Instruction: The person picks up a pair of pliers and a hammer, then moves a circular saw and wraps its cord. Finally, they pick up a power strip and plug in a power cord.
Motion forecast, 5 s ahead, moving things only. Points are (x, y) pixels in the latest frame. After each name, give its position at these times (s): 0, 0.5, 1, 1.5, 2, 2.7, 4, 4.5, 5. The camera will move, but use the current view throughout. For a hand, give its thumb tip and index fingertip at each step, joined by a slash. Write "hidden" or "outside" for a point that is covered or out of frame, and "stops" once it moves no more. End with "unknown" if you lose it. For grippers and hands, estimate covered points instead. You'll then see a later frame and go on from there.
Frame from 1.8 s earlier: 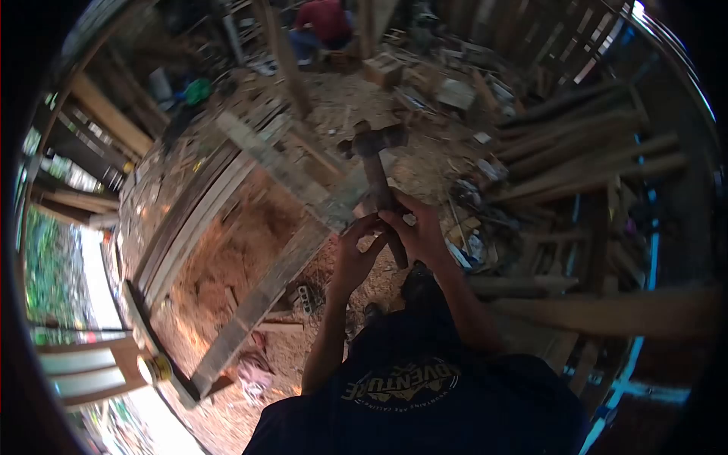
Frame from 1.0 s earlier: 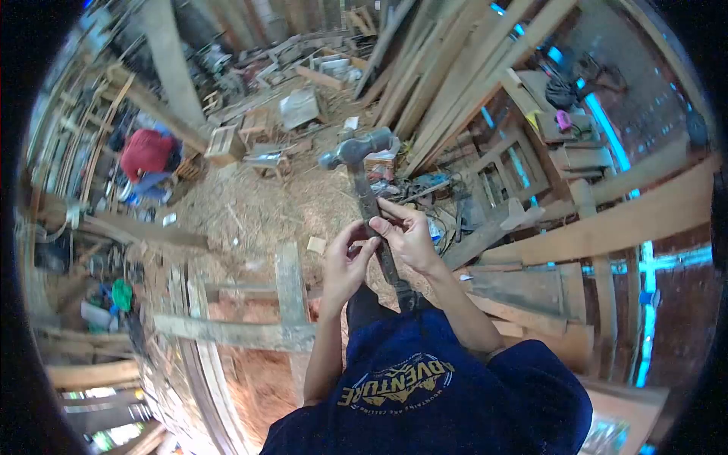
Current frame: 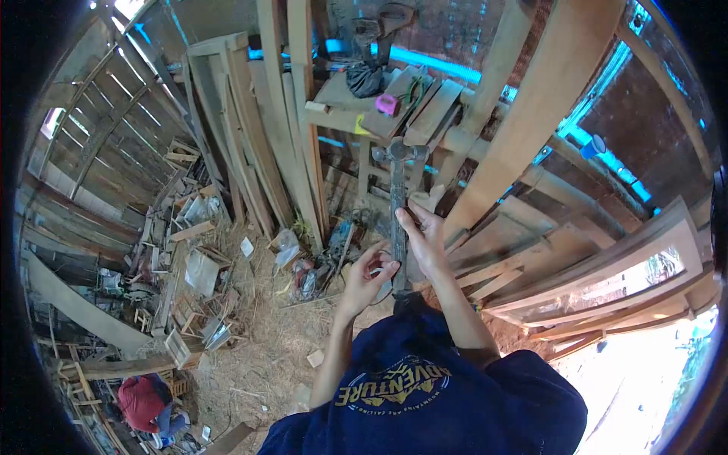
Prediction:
ball-peen hammer: (398, 205) (442, 127) (435, 112) (434, 112) (438, 101) (433, 100) hidden hidden hidden
left hand: (396, 267)/(387, 241) (428, 190)/(421, 176) (419, 160)/(416, 152) (418, 164)/(415, 151) (419, 143)/(417, 134) (380, 167)/(380, 164) (530, 381)/(529, 378) (538, 407)/(537, 404) (544, 429)/(543, 427)
right hand: (398, 212)/(397, 204) (440, 133)/(437, 134) (433, 114)/(438, 119) (424, 130)/(444, 123) (431, 114)/(448, 107) (403, 154)/(410, 152) (516, 404)/(515, 406) (515, 425)/(517, 429) (514, 444)/(512, 447)

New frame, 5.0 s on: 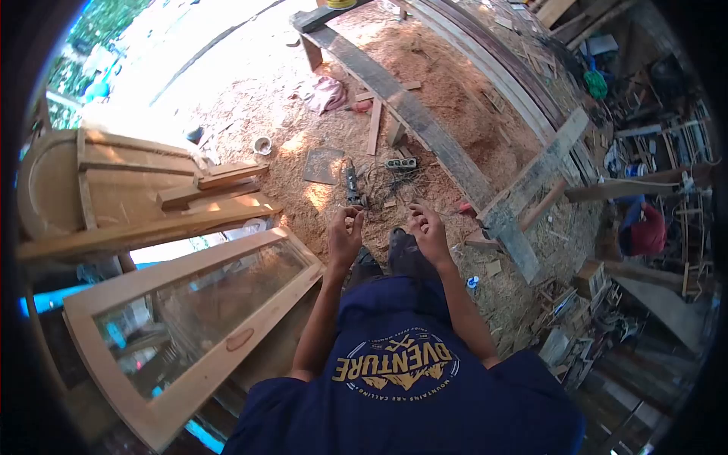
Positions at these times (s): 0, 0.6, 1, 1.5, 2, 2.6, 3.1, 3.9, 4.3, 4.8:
black power cord with plug: hidden hidden hidden (377, 161) (377, 161) (376, 162) (386, 170) stops
left hand: (361, 214)/(358, 214) (377, 164)/(375, 158) (376, 170)/(376, 166) (376, 165)/(376, 159) (375, 168)/(375, 161) (373, 168)/(373, 163) (381, 176)/(384, 161) stops
right hand: (410, 219)/(411, 207) (405, 163)/(403, 158) (394, 164)/(394, 160) (386, 171)/(387, 166) (386, 170)/(384, 167) (390, 169)/(392, 166) (386, 170)/(389, 169) stops

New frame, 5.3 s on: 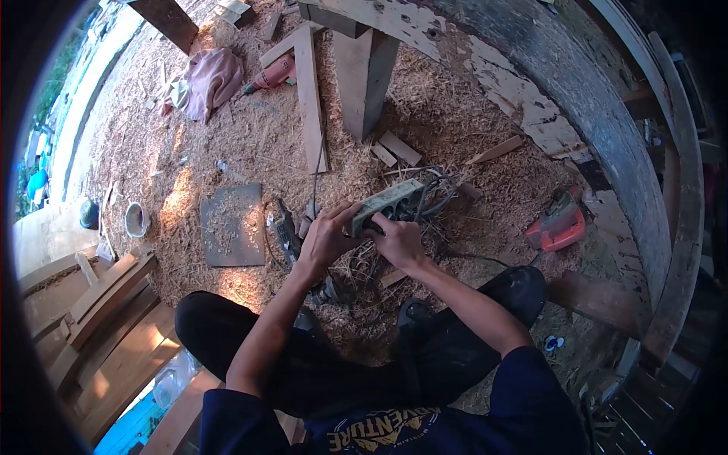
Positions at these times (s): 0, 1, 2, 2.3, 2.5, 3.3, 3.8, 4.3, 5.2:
power strip: (387, 202) (374, 197) (382, 207) (384, 210) (387, 212) (384, 205) (386, 207) (387, 204) (366, 191)
black power cord with plug: (371, 225) (362, 223) (362, 235) (363, 238) (364, 238) (371, 235) (372, 237) (372, 235) (425, 182)
left hand: (363, 239)/(359, 203) (357, 239)/(347, 201) (364, 252)/(361, 215) (361, 250)/(362, 217) (362, 252)/(363, 218) (367, 252)/(367, 215) (371, 250)/(368, 214) (369, 244)/(366, 208) (351, 232)/(342, 198)
right hand: (365, 232)/(373, 225) (362, 228)/(368, 208) (378, 235)/(365, 217) (376, 236)/(367, 220) (376, 237)/(369, 221) (374, 242)/(379, 228) (372, 244)/(377, 233) (371, 240)/(379, 234) (415, 183)/(429, 184)

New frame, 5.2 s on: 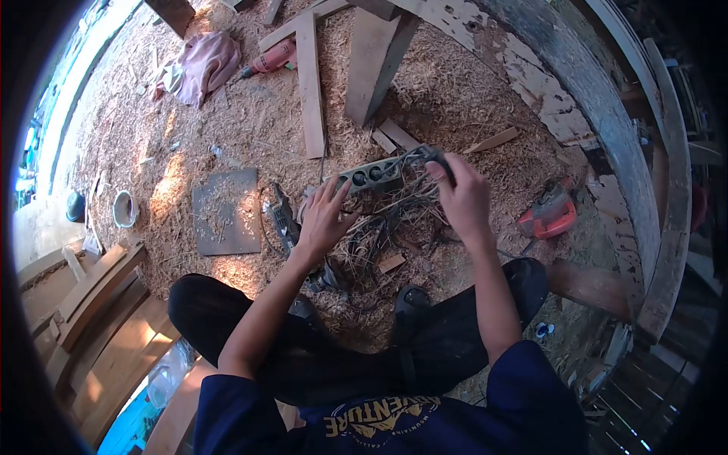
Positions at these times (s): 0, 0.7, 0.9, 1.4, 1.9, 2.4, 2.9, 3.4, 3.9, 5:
black power cord with plug: (436, 165) (432, 192) (448, 177) (409, 187) (415, 152) (492, 172) (417, 231) (364, 230) (458, 204) (452, 233)
left hand: (355, 216)/(348, 181) (358, 231)/(358, 218) (362, 230)/(352, 221) (340, 224)/(321, 220) (364, 232)/(358, 219) (441, 276)/(450, 254) (412, 253)/(417, 244) (337, 225)/(347, 187) (385, 256)/(388, 242) (383, 248)/(393, 207)
right hand: (429, 165)/(439, 167) (444, 222)/(427, 206) (452, 204)/(442, 190) (417, 206)/(421, 183) (438, 200)/(433, 165) (521, 260)/(526, 209) (437, 254)/(436, 191) (365, 250)/(361, 231) (496, 209)/(484, 186) (423, 268)/(414, 255)

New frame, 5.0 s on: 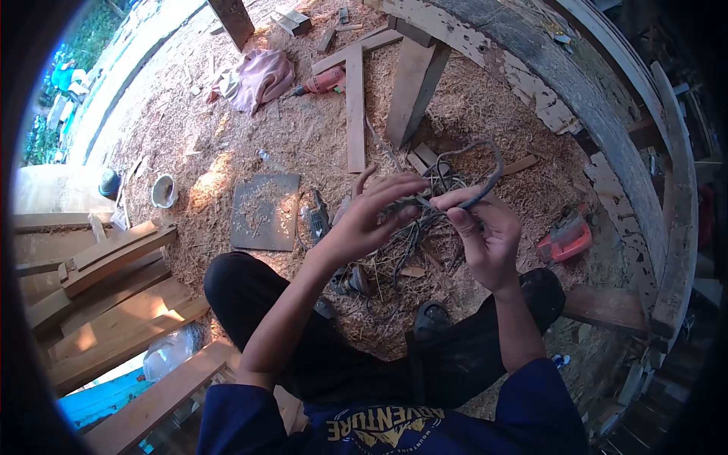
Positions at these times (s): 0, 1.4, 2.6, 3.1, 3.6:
black power cord with plug: (472, 196) (419, 215) (408, 205) (380, 258) (367, 249)
red electric drill: (323, 82) (321, 103) (371, 164) stops
left hand: (416, 215)/(425, 183) (382, 203)/(380, 172) (414, 241)/(420, 230) (374, 257)/(381, 238) (356, 247)/(360, 235)
right hand: (449, 210)/(442, 204) (400, 219)/(396, 206) (427, 209)/(430, 191) (376, 190)/(389, 171) (369, 173)/(392, 167)

